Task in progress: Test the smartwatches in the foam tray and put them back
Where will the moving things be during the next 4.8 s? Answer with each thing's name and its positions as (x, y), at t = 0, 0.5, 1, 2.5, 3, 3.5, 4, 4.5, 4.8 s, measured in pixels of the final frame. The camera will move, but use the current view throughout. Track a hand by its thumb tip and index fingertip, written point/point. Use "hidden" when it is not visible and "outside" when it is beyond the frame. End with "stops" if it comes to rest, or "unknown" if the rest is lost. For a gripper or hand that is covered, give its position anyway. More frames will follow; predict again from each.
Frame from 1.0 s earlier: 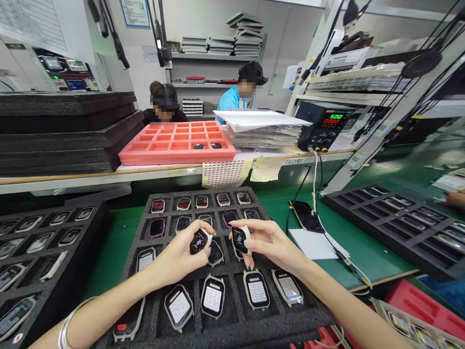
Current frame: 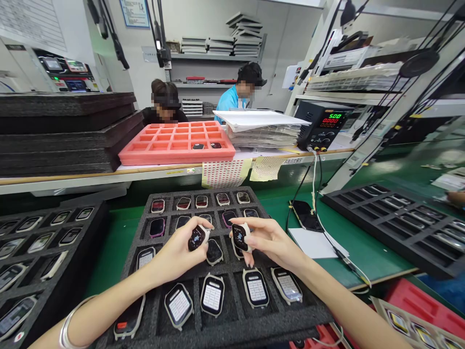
silver smartwatch: (198, 238) (201, 233) (207, 236) hidden hidden hidden (216, 231) (215, 232) (213, 229)
silver smartwatch: (240, 237) (238, 234) (241, 235) (244, 245) (250, 238) (256, 232) (249, 232) stops
left hand: (205, 243)/(212, 229) (212, 242)/(213, 219) (210, 235)/(216, 221) unknown
right hand: (245, 238)/(230, 220) (244, 235)/(228, 217) (240, 230)/(227, 214) (253, 266)/(227, 240) (238, 252)/(232, 236) (266, 235)/(242, 215) (256, 232)/(241, 214) stops

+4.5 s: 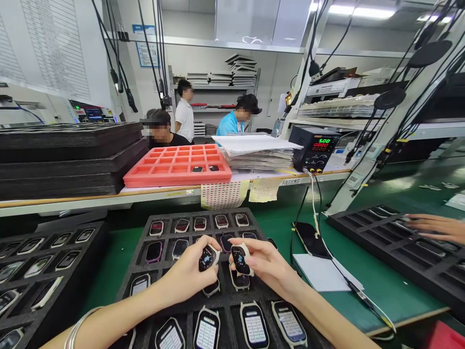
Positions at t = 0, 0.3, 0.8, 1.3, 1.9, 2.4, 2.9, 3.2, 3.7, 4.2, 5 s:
silver smartwatch: (240, 259) (239, 259) (238, 258) (236, 258) (234, 256) (235, 269) (235, 269) (234, 266) (234, 267) (234, 265) (238, 262)
left hand: (214, 266)/(220, 253) (213, 263)/(219, 249) (214, 264)/(219, 247) (215, 260)/(219, 243) (221, 266)/(221, 248) (216, 272)/(222, 254) (213, 274)/(221, 258) (213, 272)/(221, 255) (212, 271)/(217, 257) (211, 270)/(218, 253) (208, 265)/(215, 249)
right hand: (245, 259)/(232, 241) (244, 260)/(230, 241) (242, 257)/(229, 237) (238, 252)/(226, 236) (238, 255)/(227, 233) (240, 275)/(227, 253) (240, 277)/(227, 255) (239, 274)/(227, 252) (239, 274)/(226, 252) (238, 271)/(225, 250) (241, 265)/(229, 246)

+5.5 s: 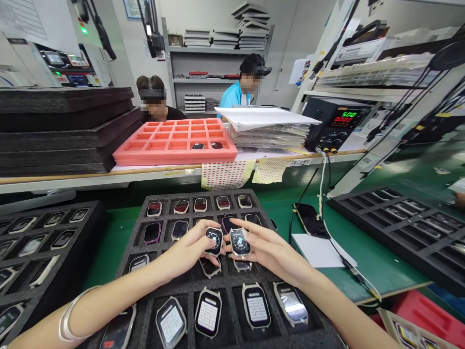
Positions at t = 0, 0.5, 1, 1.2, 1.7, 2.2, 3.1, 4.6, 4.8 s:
silver smartwatch: (213, 240) (217, 244) (217, 245) (216, 240) (214, 242) (214, 242) (186, 239) (184, 247) (183, 246)
silver smartwatch: (240, 241) (245, 241) (245, 243) (247, 240) (271, 255) hidden hidden hidden hidden
silver smartwatch: (243, 262) (243, 262) (243, 262) (243, 262) (243, 262) (244, 258) (217, 240) (217, 249) (217, 249)
left hand: (219, 238)/(221, 226) (219, 240)/(226, 229) (219, 242)/(226, 232) (218, 241)/(225, 227) (224, 237)/(223, 230) (226, 246)/(223, 229) (200, 244)/(198, 225) (194, 255)/(200, 239) (194, 253)/(199, 236)
right hand: (245, 235)/(230, 218) (246, 238)/(234, 216) (244, 244)/(234, 217) (247, 258)/(237, 214) (267, 274)/(251, 239) (237, 265)/(232, 247) (223, 239)/(208, 214) (223, 248)/(207, 226) (222, 249)/(207, 226)

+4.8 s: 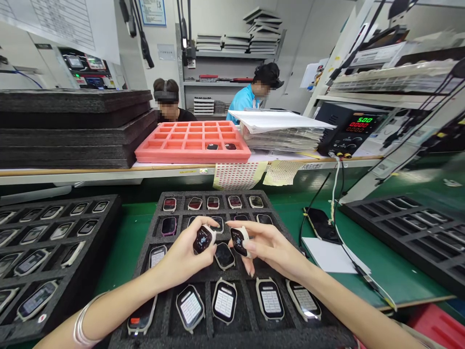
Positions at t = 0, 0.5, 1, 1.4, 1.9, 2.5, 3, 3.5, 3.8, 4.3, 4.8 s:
left hand: (213, 246)/(218, 230) (215, 246)/(217, 228) (211, 232)/(219, 224) (211, 233)/(219, 225) (216, 252)/(220, 237) (215, 254)/(221, 238) (214, 255)/(221, 239) (213, 252)/(221, 233) (212, 249)/(220, 230) (211, 232)/(219, 221) (210, 234)/(220, 226)
right hand: (243, 243)/(226, 222) (244, 240)/(227, 220) (241, 234)/(229, 218) (242, 234)/(229, 214) (241, 244)/(227, 226) (242, 251)/(225, 228) (244, 252)/(227, 227) (245, 250)/(228, 226) (246, 248)/(229, 222) (242, 237)/(230, 223) (241, 233)/(231, 214)

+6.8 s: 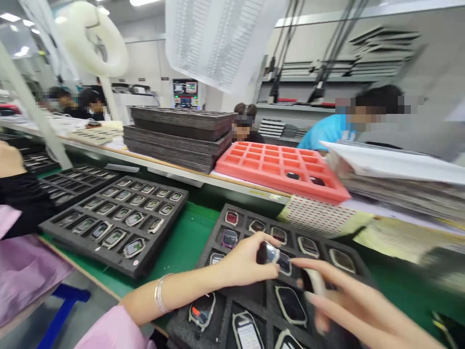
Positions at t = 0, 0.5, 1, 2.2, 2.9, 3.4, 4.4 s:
silver smartwatch: (267, 255) (265, 259) (258, 250) (257, 260) (257, 262) (255, 260) (264, 258)
silver smartwatch: (312, 284) (292, 249) (287, 259) (291, 273) (293, 276) (293, 278) (297, 275)
left hand: (279, 271)/(280, 246) (281, 271)/(283, 245) (272, 262)/(277, 241) (266, 275)/(278, 256) (264, 276)/(276, 260) (266, 271)/(273, 255) (268, 257)/(274, 246)
right hand: (307, 298)/(291, 268) (297, 250)/(286, 228) (292, 263)/(276, 238) (294, 277)/(277, 249) (294, 279)/(277, 253) (297, 281)/(276, 251) (298, 267)/(282, 241)

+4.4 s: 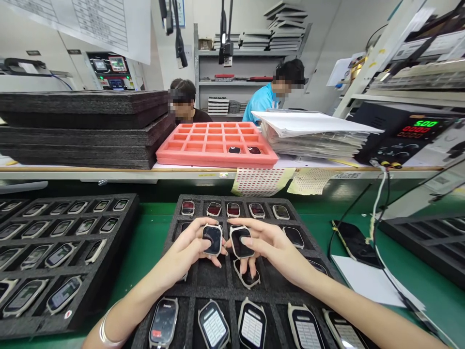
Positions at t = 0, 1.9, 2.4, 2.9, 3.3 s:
silver smartwatch: (211, 239) hidden hidden hidden (201, 249)
silver smartwatch: (242, 242) (243, 262) (248, 261) (244, 250) (244, 247)
right hand: (240, 237)/(228, 215) (249, 286)/(224, 246) (253, 284)/(227, 244) (246, 267)/(226, 235) (246, 255)/(229, 231)

